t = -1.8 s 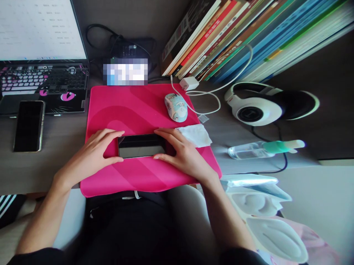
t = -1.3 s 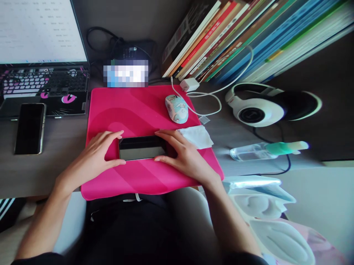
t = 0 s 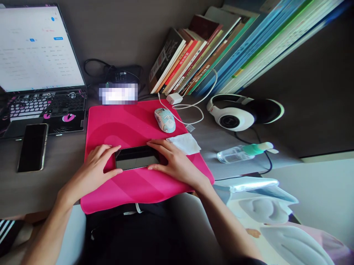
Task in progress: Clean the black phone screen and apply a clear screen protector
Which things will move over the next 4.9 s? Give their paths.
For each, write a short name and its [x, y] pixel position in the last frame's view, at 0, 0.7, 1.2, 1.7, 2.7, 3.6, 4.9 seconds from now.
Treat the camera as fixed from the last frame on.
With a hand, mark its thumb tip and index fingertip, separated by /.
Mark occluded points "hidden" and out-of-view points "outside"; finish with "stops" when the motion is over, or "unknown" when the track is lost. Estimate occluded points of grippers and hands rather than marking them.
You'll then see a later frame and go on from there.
white cleaning wipe: [185, 144] [185, 144] [185, 144] [185, 144] [125, 156] [156, 151] [155, 148]
right hand: [147, 167]/[145, 143] [147, 167]/[144, 145] [148, 166]/[144, 145] [159, 156]/[156, 135] [124, 173]/[113, 166] [154, 163]/[144, 155] [146, 166]/[143, 147]

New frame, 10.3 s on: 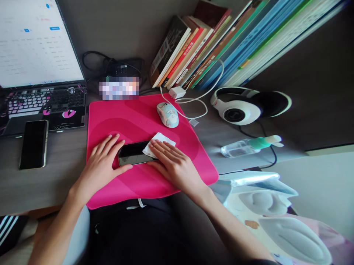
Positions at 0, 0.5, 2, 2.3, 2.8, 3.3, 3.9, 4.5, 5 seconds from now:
white cleaning wipe: [159, 144] [160, 152] [152, 144] stops
right hand: [151, 161]/[148, 146] [153, 166]/[148, 152] [146, 158]/[140, 143] stops

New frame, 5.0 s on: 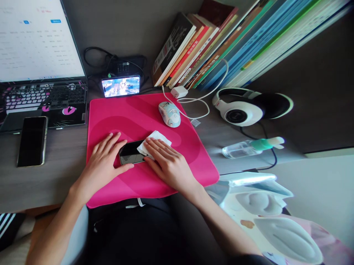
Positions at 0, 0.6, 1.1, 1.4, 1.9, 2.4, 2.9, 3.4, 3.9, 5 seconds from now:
white cleaning wipe: [154, 144] [153, 144] [154, 144] [154, 144] [160, 157] [153, 147] [146, 145] [147, 153] [145, 153] [157, 149]
black smartphone: [134, 152] [135, 152] [134, 153] [134, 153] [139, 151] [133, 153] [127, 154] [136, 149] [134, 149] [136, 151]
right hand: [147, 158]/[142, 144] [147, 158]/[141, 143] [147, 157]/[141, 143] [147, 157]/[142, 143] [149, 174]/[148, 158] [144, 171]/[142, 149] [136, 166]/[134, 145] [138, 177]/[134, 159] [138, 173]/[130, 157] [151, 163]/[145, 148]

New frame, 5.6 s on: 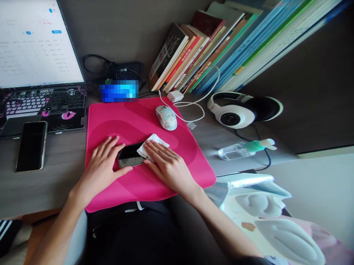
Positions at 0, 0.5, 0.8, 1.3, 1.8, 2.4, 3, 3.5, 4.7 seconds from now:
white cleaning wipe: [153, 146] [153, 146] [153, 146] [160, 156] [155, 147] [157, 151] [155, 145] [153, 147] [139, 152]
black smartphone: [133, 155] [133, 155] [135, 154] [138, 153] [134, 155] [136, 154] [135, 155] [133, 156] [126, 156]
right hand: [146, 160]/[143, 146] [146, 160]/[142, 146] [146, 160]/[141, 145] [152, 175]/[148, 155] [147, 163]/[144, 146] [147, 169]/[146, 150] [146, 164]/[144, 142] [146, 165]/[141, 144] [129, 176]/[127, 151]

